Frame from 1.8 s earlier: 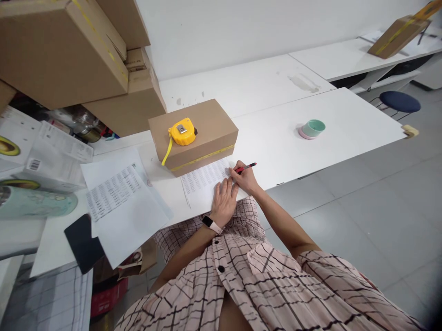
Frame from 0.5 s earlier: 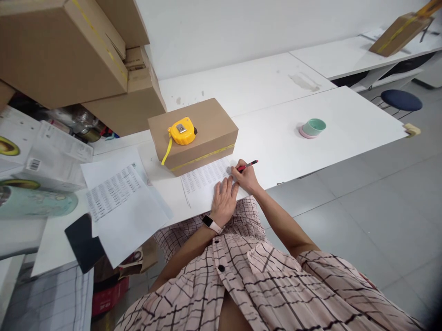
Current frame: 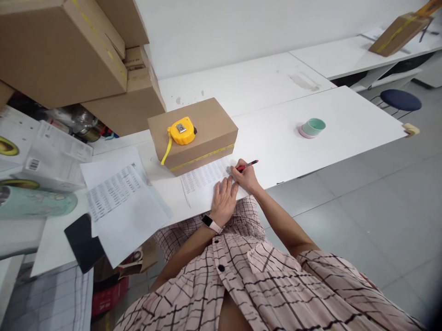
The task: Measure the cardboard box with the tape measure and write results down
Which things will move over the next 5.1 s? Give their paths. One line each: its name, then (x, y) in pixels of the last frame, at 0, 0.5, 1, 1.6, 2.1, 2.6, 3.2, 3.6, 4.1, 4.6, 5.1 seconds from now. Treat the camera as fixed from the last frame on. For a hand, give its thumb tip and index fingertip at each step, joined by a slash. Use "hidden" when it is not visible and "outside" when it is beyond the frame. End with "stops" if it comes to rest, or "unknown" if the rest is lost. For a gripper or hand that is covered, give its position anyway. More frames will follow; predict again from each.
yellow tape measure: (182, 131) (182, 131) (182, 131) (182, 131) (182, 131) (201, 147) (137, 138) (128, 147) (131, 145) (210, 169) (213, 168)
left hand: (235, 197)/(236, 182) (235, 197)/(237, 182) (236, 197)/(236, 182) (235, 197)/(237, 182) (224, 174)/(221, 160) (208, 147)/(197, 135) (134, 136)/(129, 133) (122, 142)/(121, 145) (130, 144)/(129, 144) (214, 169)/(215, 165) (215, 158)/(216, 161)
right hand: (232, 168)/(238, 172) (232, 167)/(238, 172) (232, 167)/(238, 172) (239, 162)/(243, 167) (259, 162)/(251, 155) (252, 152)/(244, 150) (238, 99)/(243, 104) (218, 111)/(225, 114) (220, 107)/(226, 116) (181, 98)/(185, 107) (180, 106)/(187, 114)

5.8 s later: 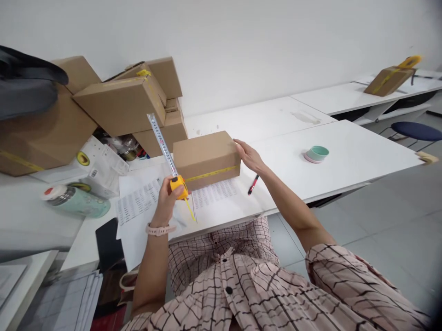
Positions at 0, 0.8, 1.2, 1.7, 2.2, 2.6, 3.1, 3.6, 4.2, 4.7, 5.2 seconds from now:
yellow tape measure: (179, 188) (217, 190) (224, 195) (225, 194) (214, 206) (212, 216) (228, 232) (202, 164) stops
small cardboard box with yellow tape: (207, 160) (204, 150) (203, 151) (203, 151) (203, 154) (211, 166) stops
red and black pen: (253, 185) (253, 185) (253, 185) (253, 185) (253, 185) (253, 185) (253, 185) (254, 185) (267, 203) (222, 201) (220, 204)
left hand: (184, 188)/(178, 181) (223, 188)/(219, 182) (230, 194)/(225, 187) (232, 194)/(225, 187) (223, 213)/(213, 196) (222, 225)/(212, 206) (235, 249)/(223, 210) (211, 175)/(202, 156) (211, 230)/(207, 217) (219, 227)/(215, 213) (216, 228)/(213, 216)
right hand: (241, 146)/(236, 142) (225, 129)/(214, 116) (220, 130)/(207, 125) (218, 129)/(208, 125) (214, 136)/(214, 127) (227, 174)/(224, 164) (252, 192)/(243, 194) (251, 181)/(257, 177) (258, 201)/(259, 202) (204, 200)/(208, 204) (207, 206)/(213, 209)

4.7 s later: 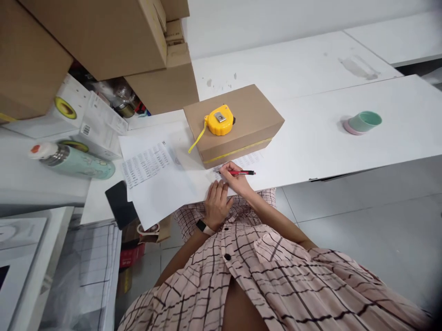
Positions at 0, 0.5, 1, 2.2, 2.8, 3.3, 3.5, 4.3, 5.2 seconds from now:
red and black pen: (238, 172) (234, 174) (232, 176) (232, 175) (233, 175) (233, 174) (233, 174) (236, 173) (281, 159)
left hand: (232, 197)/(227, 183) (228, 197)/(226, 186) (227, 197)/(226, 187) (228, 197)/(226, 187) (228, 197)/(225, 188) (228, 197)/(226, 188) (228, 197)/(225, 188) (228, 197)/(226, 187) (231, 130)/(214, 108)
right hand: (219, 170)/(222, 174) (220, 176)/(227, 180) (218, 176)/(225, 180) (220, 177)/(227, 180) (222, 177)/(227, 179) (222, 177)/(227, 179) (222, 177)/(228, 179) (223, 176)/(228, 178) (290, 153)/(284, 144)

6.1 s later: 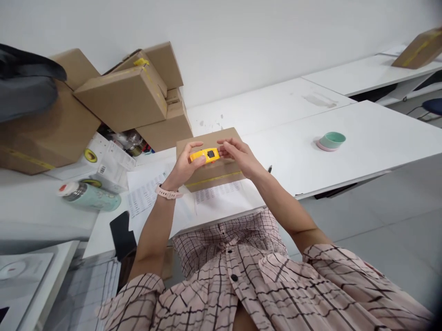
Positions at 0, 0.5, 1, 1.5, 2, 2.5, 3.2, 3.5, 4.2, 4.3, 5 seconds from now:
yellow tape measure: (205, 156) (159, 156) (163, 158) (162, 158) (162, 159) (200, 209) (217, 172) (220, 181) (173, 197) (176, 193) (191, 183)
small cardboard box with yellow tape: (211, 163) (211, 163) (211, 163) (211, 163) (211, 163) (211, 163) (211, 163) (211, 163) (211, 163) (211, 163) (208, 150)
left hand: (206, 157)/(204, 145) (156, 148)/(160, 151) (159, 150)/(164, 153) (159, 151)/(165, 154) (159, 150)/(165, 155) (196, 203)/(203, 191) (212, 157)/(219, 163) (215, 166)/(222, 171) (178, 194)/(170, 183) (175, 190)/(172, 183) (194, 181)/(187, 169)
right hand: (223, 142)/(218, 144) (244, 133)/(248, 133) (233, 139)/(238, 145) (234, 139)/(244, 145) (232, 138)/(237, 144) (213, 133)/(224, 138) (202, 130)/(211, 135) (203, 131)/(210, 136) (249, 123)/(245, 132) (248, 143)/(245, 143) (226, 122)/(218, 121)

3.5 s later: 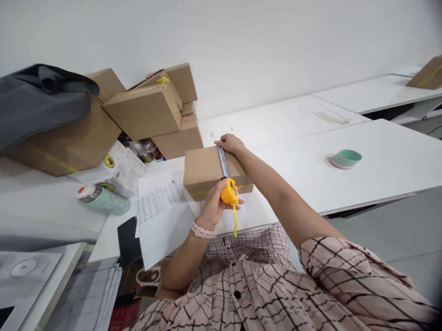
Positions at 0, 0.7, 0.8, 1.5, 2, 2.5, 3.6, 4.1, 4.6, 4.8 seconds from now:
yellow tape measure: (229, 192) (183, 206) (185, 202) (202, 194) (231, 216) (223, 220) (195, 220) (219, 238) (197, 159) (207, 159)
small cardboard box with yellow tape: (215, 172) (215, 172) (215, 172) (220, 161) (217, 164) (217, 163) (223, 164) stops
left hand: (227, 178)/(233, 183) (189, 204)/(181, 192) (186, 199)/(182, 192) (206, 192)/(200, 179) (234, 212)/(231, 203) (225, 221)/(223, 204) (204, 227)/(196, 207) (224, 254)/(215, 214) (207, 167)/(198, 150) (213, 163)/(208, 151)
right hand: (215, 142)/(221, 147) (262, 138)/(256, 145) (259, 156)/(256, 156) (239, 135)/(231, 134) (233, 145)/(221, 137) (235, 142)/(225, 134) (257, 172)/(257, 158) (243, 211)/(237, 216) (233, 217)/(229, 206) (243, 215)/(239, 208)

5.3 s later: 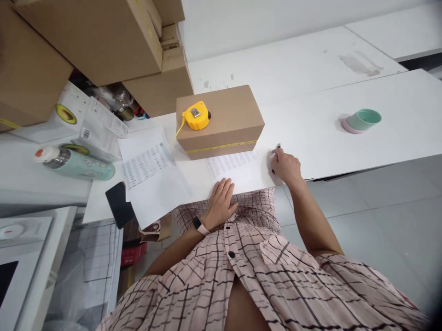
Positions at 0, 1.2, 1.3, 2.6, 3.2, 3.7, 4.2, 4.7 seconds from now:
red and black pen: (276, 158) (225, 170) (225, 170) (224, 170) (225, 170) (225, 170) (225, 170) (260, 169)
left hand: (239, 202)/(238, 186) (232, 195)/(231, 185) stops
right hand: (275, 157)/(274, 154) (222, 169)/(231, 175) (222, 170)/(230, 175) (223, 169)/(232, 174) (224, 170)/(232, 175) (225, 169)/(233, 174) (226, 170)/(233, 175) (258, 162)/(258, 161)

